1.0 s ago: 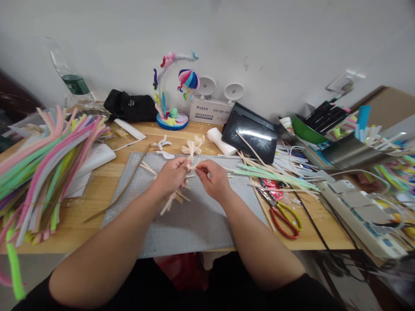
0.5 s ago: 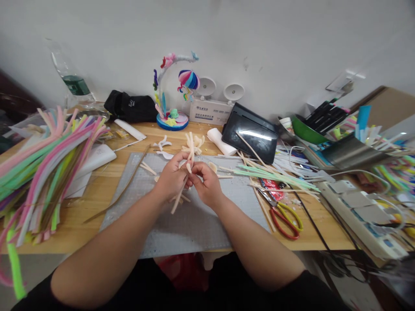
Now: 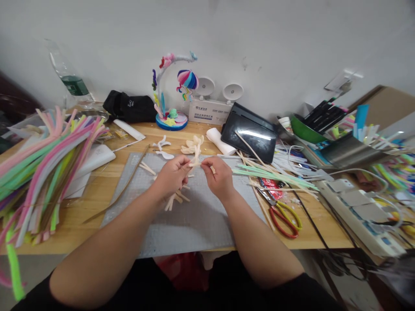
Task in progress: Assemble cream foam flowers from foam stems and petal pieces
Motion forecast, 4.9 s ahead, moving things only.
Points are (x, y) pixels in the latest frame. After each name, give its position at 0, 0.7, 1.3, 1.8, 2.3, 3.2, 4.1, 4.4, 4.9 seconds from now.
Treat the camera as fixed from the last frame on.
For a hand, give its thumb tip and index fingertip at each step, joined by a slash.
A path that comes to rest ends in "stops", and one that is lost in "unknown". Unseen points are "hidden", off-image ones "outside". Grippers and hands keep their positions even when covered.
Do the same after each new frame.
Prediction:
bunch of cream fuzzy stems: (193, 167) (194, 169) (193, 162) (165, 152) (117, 132) (181, 153) (189, 156) (200, 166) (189, 161)
left hand: (194, 163)/(191, 169) (194, 169)/(189, 175) (135, 141)/(141, 149) (170, 148)/(167, 145) (121, 129)/(127, 133) (183, 158)/(179, 160) (190, 162)/(187, 164) (200, 172)/(199, 173) (192, 161)/(189, 164)
right hand: (204, 165)/(202, 166) (208, 165)/(206, 160) (205, 165)/(205, 165) (168, 158)/(170, 160) (138, 145)/(139, 141) (199, 166)/(205, 171) (199, 171)/(207, 175) (196, 168)/(201, 171) (196, 167)/(191, 166)

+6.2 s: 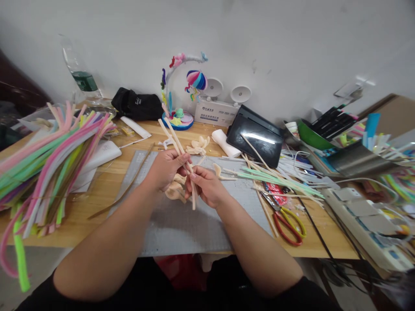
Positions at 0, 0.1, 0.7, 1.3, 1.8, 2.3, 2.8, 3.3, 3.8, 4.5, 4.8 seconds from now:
bunch of cream fuzzy stems: (187, 163) (186, 163) (192, 157) (192, 157) (207, 163) (207, 166) (204, 168) (201, 172) (210, 169) (203, 172) (205, 175)
left hand: (190, 155)/(189, 161) (189, 154)/(188, 161) (200, 162)/(199, 165) (197, 161)/(202, 161) (209, 173)/(208, 180) (205, 170)/(202, 175) (206, 172)/(201, 175) (205, 178)/(203, 180) (208, 175)/(206, 181) (205, 176)/(201, 178) (205, 179)/(202, 183)
right hand: (190, 174)/(190, 178) (190, 175)/(190, 179) (193, 168)/(192, 174) (191, 171)/(190, 179) (208, 163)/(209, 166) (207, 170)/(209, 168) (206, 170)/(203, 170) (205, 178)/(199, 175) (211, 167)/(210, 165) (206, 173)/(201, 173) (207, 178)/(204, 179)

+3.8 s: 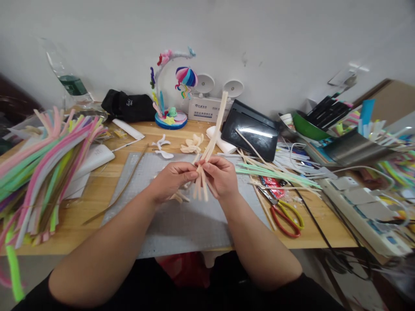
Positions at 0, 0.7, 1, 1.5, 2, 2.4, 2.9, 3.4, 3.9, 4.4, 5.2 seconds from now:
bunch of cream fuzzy stems: (201, 167) (194, 171) (197, 173) (196, 170) (233, 261) hidden outside hidden (223, 306) outside (226, 302)
left hand: (199, 174)/(198, 180) (196, 175)/(193, 177) (196, 177)/(194, 182) (194, 176)/(191, 181) (235, 281)/(226, 272) unknown
right hand: (202, 165)/(201, 163) (197, 172)/(193, 172) (198, 176)/(196, 178) (198, 173)/(197, 176) (241, 282)/(236, 280) unknown

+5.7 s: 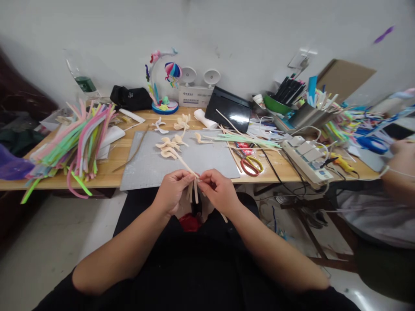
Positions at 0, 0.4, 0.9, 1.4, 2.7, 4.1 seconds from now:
left hand: (196, 176)/(196, 180) (197, 179)/(198, 184) (192, 179)/(194, 184) (199, 181)/(198, 185) (197, 179)/(196, 184) (200, 184)/(200, 190)
right hand: (200, 183)/(200, 180) (201, 185)/(205, 190) (195, 188)/(202, 191) (200, 184)/(203, 187) (202, 177)/(196, 174) (202, 176)/(202, 179)

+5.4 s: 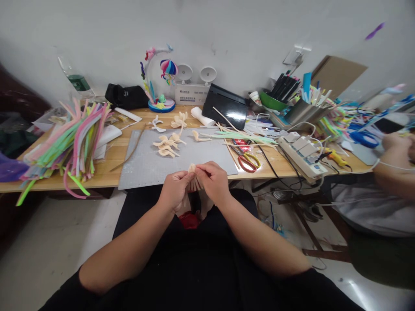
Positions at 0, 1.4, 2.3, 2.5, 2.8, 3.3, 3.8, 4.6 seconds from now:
bunch of cream fuzzy stems: (193, 172) (187, 171) (194, 184) stops
left hand: (197, 173)/(196, 179) (188, 170)/(191, 170) (199, 180)/(197, 188) (199, 181)/(197, 190) (204, 183)/(203, 191) (202, 188)/(201, 192) (200, 185)/(200, 190) (200, 186)/(199, 194)
right hand: (197, 170)/(193, 169) (191, 175)/(192, 186) (198, 180)/(202, 185) (202, 180)/(206, 185) (201, 181)/(205, 186) (201, 188)/(193, 185) (201, 186)/(198, 184) (201, 185)/(202, 185)

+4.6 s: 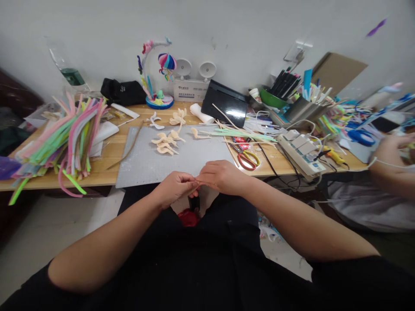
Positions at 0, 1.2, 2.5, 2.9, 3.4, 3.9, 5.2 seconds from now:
bunch of cream fuzzy stems: (196, 182) (195, 179) (202, 192) (195, 183) (201, 190) (194, 184) (188, 195)
left hand: (201, 184)/(199, 192) (196, 183)/(195, 190) (199, 193)/(198, 199) (194, 186)/(193, 192) (199, 192)/(199, 199) (193, 185)/(192, 191) (197, 189)/(197, 196)

